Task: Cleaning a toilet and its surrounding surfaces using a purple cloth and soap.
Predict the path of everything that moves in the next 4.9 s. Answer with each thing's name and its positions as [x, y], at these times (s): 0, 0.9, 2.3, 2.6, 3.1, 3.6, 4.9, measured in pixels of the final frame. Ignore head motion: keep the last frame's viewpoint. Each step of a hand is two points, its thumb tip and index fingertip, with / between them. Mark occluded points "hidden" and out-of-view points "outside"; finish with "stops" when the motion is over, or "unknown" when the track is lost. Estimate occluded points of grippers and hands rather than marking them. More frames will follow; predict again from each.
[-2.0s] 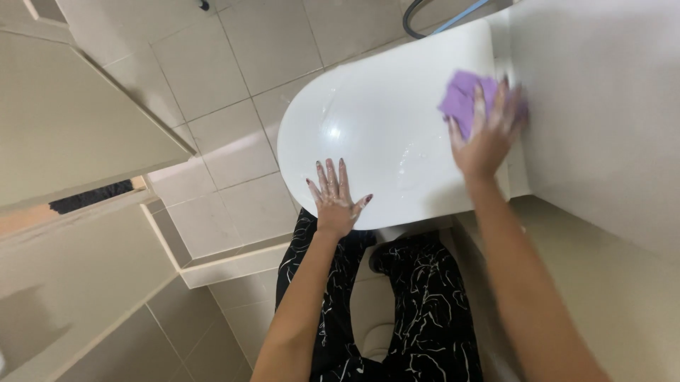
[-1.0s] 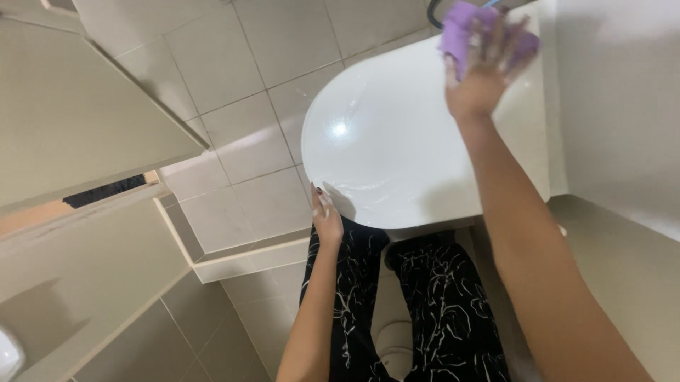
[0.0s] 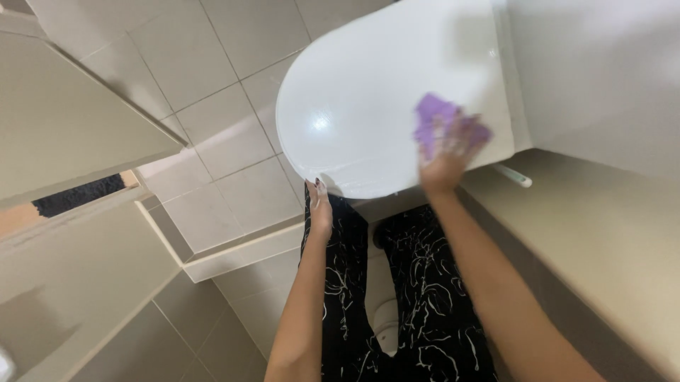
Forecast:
purple cloth: [448, 127] [488, 4] [444, 208] [434, 318] [448, 321] [446, 301] outside
left hand: [321, 181]/[304, 178] [420, 189]/[396, 142] [398, 187]/[375, 139] [364, 192]/[360, 92] [416, 263]/[461, 164] [425, 217]/[425, 199] unknown
right hand: [424, 139]/[441, 112] [493, 13]/outside [466, 206]/[463, 194] [488, 342]/[469, 254] [454, 328]/[467, 275] outside/[560, 374] unknown

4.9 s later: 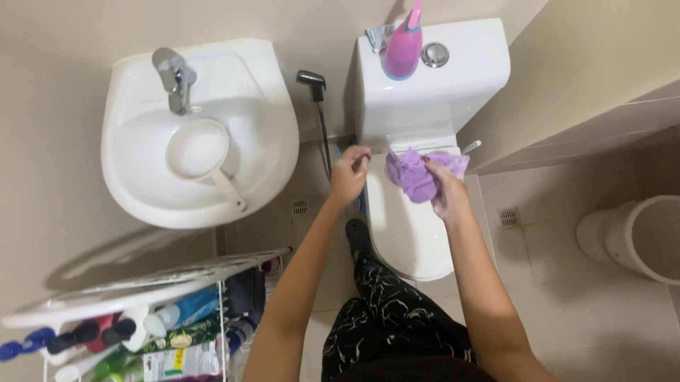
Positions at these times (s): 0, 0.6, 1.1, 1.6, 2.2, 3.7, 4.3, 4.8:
purple cloth: [421, 174] [412, 16] [417, 26] [406, 73] [267, 36] [171, 130] [203, 152] [167, 139]
pink spray bottle: [404, 48] [402, 48] [406, 57] [402, 102] [281, 65] [212, 58] stops
green and white detergent sachet: [378, 38] [378, 38] [392, 35] [372, 26] [202, 68] [164, 86] stops
left hand: [366, 158]/[369, 151] [364, 50]/[371, 31] [378, 41]/[384, 29] [360, 30]/[360, 31] [187, 69]/[189, 70] [142, 120]/[132, 111] [200, 143]/[201, 147] [173, 134]/[188, 131]
right hand: [430, 160]/[429, 151] outside [413, 11]/[424, 1] [401, 60]/[414, 48] [255, 24]/[256, 9] [167, 129]/[176, 119] [205, 160]/[202, 152] [143, 137]/[149, 128]

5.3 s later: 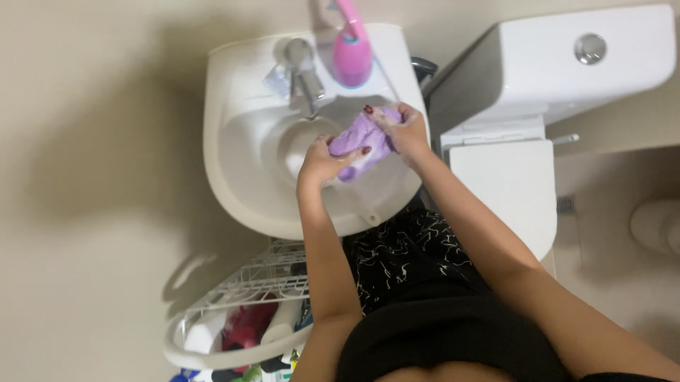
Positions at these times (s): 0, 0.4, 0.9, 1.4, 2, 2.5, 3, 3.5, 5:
purple cloth: [364, 141] [506, 89] outside outside outside outside outside outside [473, 66]
left hand: [360, 149]/[333, 141] [501, 100]/[495, 83] [458, 13]/[459, 8] [407, 33]/[391, 27] [408, 23]/[389, 33] [410, 12]/[383, 21] [411, 5]/[389, 2] [409, 3]/outside [407, 14]/[390, 2]
right hand: [376, 117]/[386, 122] [522, 90]/[512, 90] outside [426, 8]/outside outside outside outside outside [475, 63]/[465, 73]

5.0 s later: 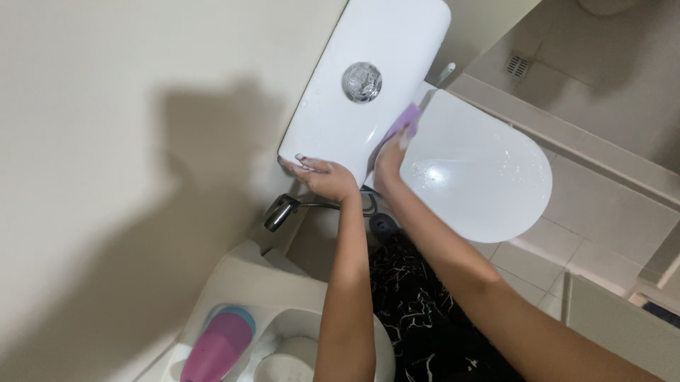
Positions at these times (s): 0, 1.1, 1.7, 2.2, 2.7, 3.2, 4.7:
purple cloth: [402, 127] [313, 150] [324, 155] [334, 155] [340, 147] hidden [425, 94]
left hand: [304, 162]/[281, 158] [348, 189]/[331, 185] [360, 206]/[350, 203] [364, 223]/[349, 220] [345, 238]/[325, 228] [353, 246]/[342, 236] [334, 129]/[303, 114]
right hand: [402, 130]/[399, 131] [310, 165]/[303, 146] [334, 183]/[318, 171] [351, 171]/[335, 164] [349, 167]/[342, 159] [361, 179]/[352, 172] [422, 95]/[420, 87]

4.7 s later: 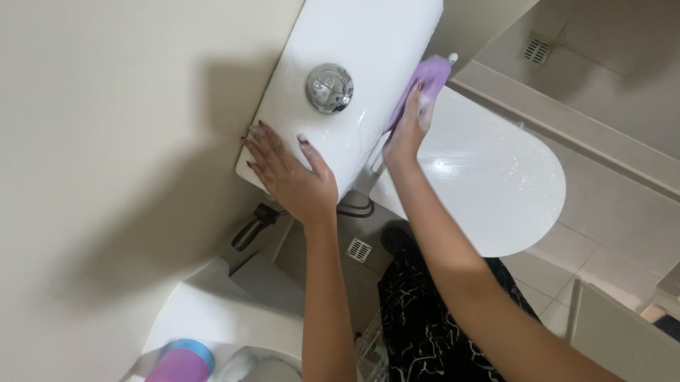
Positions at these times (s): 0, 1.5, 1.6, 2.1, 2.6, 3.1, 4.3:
purple cloth: [421, 90] [378, 171] [381, 168] [435, 69] [410, 118] [412, 118] [404, 52]
left hand: [301, 140]/[261, 122] [317, 144]/[282, 122] [315, 145]/[280, 124] [317, 147]/[281, 125] [314, 146]/[277, 125] [318, 146]/[279, 123] [292, 169]/[275, 141]
right hand: [416, 93]/[416, 82] [373, 171]/[371, 171] [376, 163]/[382, 158] [443, 55]/[443, 62] [400, 129]/[411, 121] [418, 108]/[409, 112] [389, 58]/[426, 32]

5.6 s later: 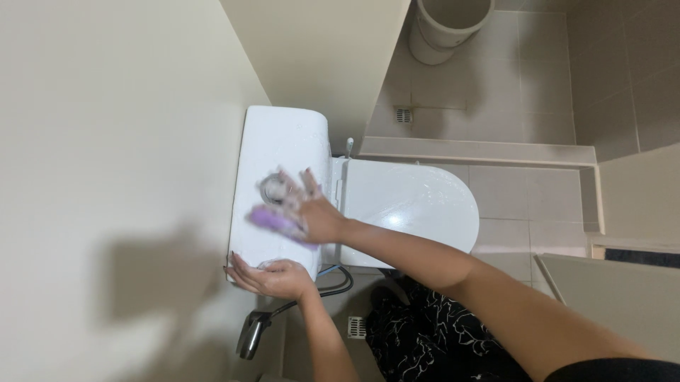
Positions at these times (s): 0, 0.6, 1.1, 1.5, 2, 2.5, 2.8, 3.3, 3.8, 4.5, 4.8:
purple cloth: [280, 223] [275, 244] [300, 191] [290, 229] [306, 111] [288, 178] [288, 253] [290, 254] [301, 138] [345, 148] [338, 227]
left hand: [266, 266]/[235, 253] [256, 273]/[234, 267] [262, 276]/[238, 265] [264, 275]/[239, 264] [269, 274]/[243, 262] stops
right hand: [275, 236]/[257, 204] [272, 264]/[250, 234] [293, 197]/[294, 165] [289, 231]/[289, 198] [299, 114]/[316, 94] [280, 192]/[278, 161] [288, 257]/[273, 229] [301, 258]/[288, 239] [303, 125]/[304, 123] [343, 142]/[342, 130] [341, 204]/[332, 192]

